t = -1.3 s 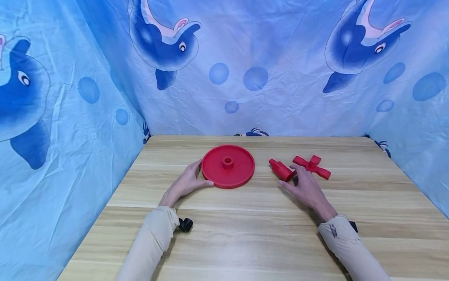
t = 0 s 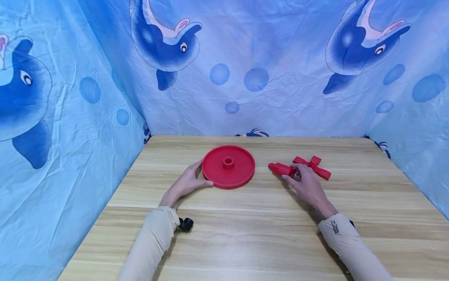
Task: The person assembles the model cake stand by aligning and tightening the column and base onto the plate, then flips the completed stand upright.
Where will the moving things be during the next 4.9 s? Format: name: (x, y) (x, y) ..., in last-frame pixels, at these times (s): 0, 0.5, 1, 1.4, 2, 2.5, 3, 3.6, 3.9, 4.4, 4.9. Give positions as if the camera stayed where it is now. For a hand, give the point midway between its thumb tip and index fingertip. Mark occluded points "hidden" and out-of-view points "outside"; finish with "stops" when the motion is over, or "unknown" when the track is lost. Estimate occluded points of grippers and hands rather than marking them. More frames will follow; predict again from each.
red cylindrical column: (281, 169) (281, 166) (275, 163) (267, 160) (257, 158) (250, 157) (244, 156) (241, 155) (238, 155) (234, 154) (230, 154)
right hand: (285, 173) (284, 167) (277, 162) (268, 160) (258, 156) (250, 155) (242, 154) (239, 152) (235, 153) (231, 150) (226, 148)

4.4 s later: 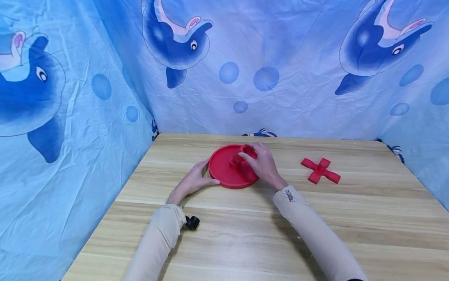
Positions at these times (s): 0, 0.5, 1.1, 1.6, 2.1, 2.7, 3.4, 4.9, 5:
right hand: (239, 150) (234, 147) stops

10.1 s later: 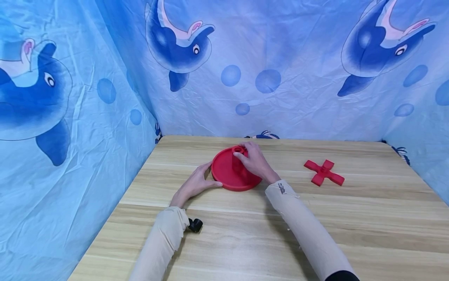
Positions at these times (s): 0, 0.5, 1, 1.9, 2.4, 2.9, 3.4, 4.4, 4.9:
right hand: (233, 150) (236, 151) (253, 154) (284, 152) (301, 152) (318, 154) (335, 158) (340, 171) (338, 181)

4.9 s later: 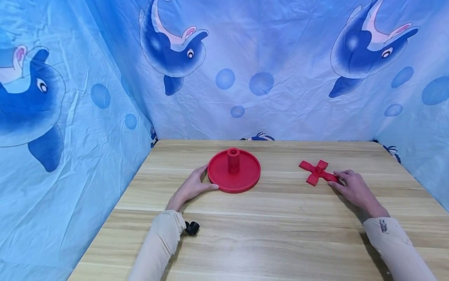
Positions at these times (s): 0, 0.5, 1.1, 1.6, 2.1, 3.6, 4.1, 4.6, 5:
red cross-shaped base: (318, 172) (318, 171) (319, 170) (317, 167) (311, 163) (290, 153) (282, 152) (273, 150) (264, 148)
right hand: (331, 180) (332, 181) (333, 178) (332, 174) (325, 171) (303, 161) (295, 159) (286, 156) (276, 154)

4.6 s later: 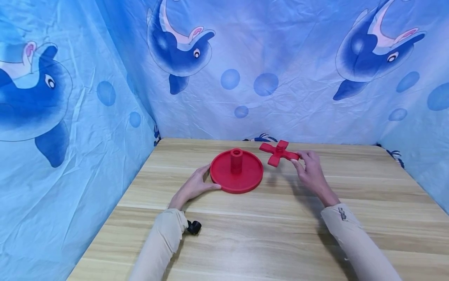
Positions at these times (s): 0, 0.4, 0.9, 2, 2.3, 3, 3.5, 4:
red cross-shaped base: (279, 152) (270, 150) (258, 150) (244, 147) (241, 148) stops
right hand: (291, 158) (281, 156) (269, 155) (252, 157) (250, 160) (243, 158) (241, 159) (244, 163)

